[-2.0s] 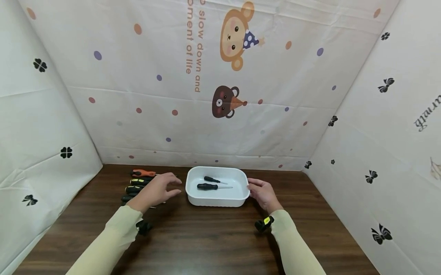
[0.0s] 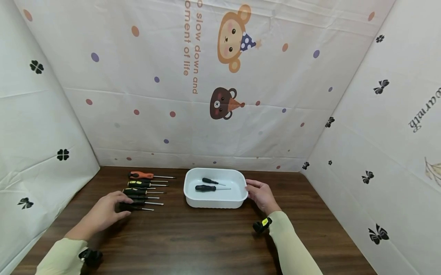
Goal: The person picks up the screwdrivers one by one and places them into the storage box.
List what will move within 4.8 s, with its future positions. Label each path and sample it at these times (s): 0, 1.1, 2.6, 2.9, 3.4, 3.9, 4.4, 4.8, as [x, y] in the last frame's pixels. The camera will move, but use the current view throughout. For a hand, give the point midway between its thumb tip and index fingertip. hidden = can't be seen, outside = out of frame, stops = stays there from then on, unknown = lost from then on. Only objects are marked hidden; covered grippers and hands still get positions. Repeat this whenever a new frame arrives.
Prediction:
small black screwdriver: [135, 208] [135, 207] [136, 209] [137, 209] [149, 203] [161, 196] [166, 187] [174, 185]
left hand: [131, 211] [127, 213] [128, 214] [130, 214] [142, 207] [154, 199] [159, 191] [169, 188]

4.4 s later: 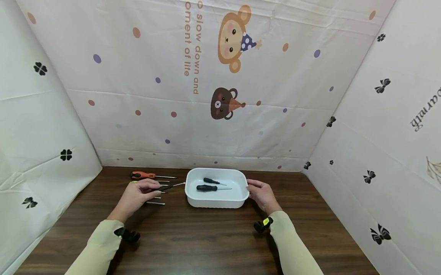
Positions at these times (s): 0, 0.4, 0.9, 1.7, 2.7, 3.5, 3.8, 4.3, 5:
small black screwdriver: [167, 187] [175, 185] [188, 182] [201, 180] [210, 185] [211, 192] stops
left hand: [160, 191] [170, 188] [181, 183] [196, 182] [206, 186] [206, 193] [205, 194] [202, 188] [203, 189]

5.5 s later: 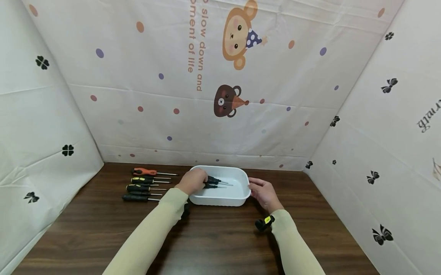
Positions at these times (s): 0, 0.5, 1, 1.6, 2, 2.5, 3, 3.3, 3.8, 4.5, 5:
left hand: [202, 186] [202, 183] [194, 182] [177, 187] [165, 190] [153, 194] [143, 199] [138, 201] [135, 202] stops

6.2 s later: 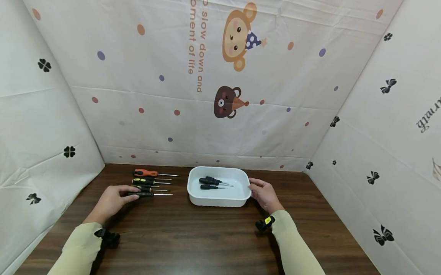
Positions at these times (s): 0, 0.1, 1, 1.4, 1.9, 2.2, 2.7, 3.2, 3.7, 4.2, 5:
long black flathead screwdriver: [149, 194] [149, 193] [161, 182] [169, 179] [178, 178] [184, 177] [193, 176] [202, 178] [209, 181] [215, 184] [216, 189]
left hand: [139, 196] [139, 194] [149, 183] [157, 180] [168, 178] [173, 178] [181, 177] [191, 179] [200, 181] [208, 184] [207, 191]

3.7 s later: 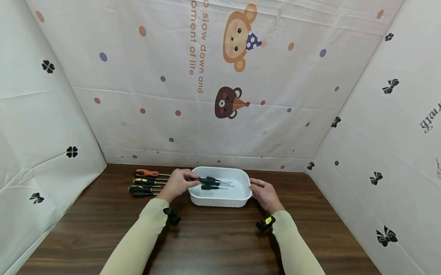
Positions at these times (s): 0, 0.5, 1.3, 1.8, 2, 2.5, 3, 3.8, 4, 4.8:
long black flathead screwdriver: [210, 181] [216, 185] [217, 190] stops
left hand: [201, 182] [209, 185] [208, 192] [205, 192] [205, 190] [206, 194] [206, 192] [204, 186] [204, 190] [198, 182]

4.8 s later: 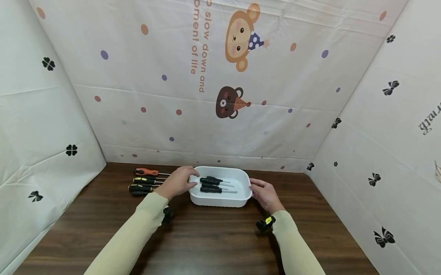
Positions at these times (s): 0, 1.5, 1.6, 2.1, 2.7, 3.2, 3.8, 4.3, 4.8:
dark green-handled screwdriver: [142, 193] [142, 193] [142, 193] [142, 193] [146, 193] [147, 193] [148, 193] [149, 194] [152, 191]
left hand: [198, 182] [164, 189] [161, 189] [150, 191] [141, 196] [138, 197] [139, 198] [140, 199] [144, 195]

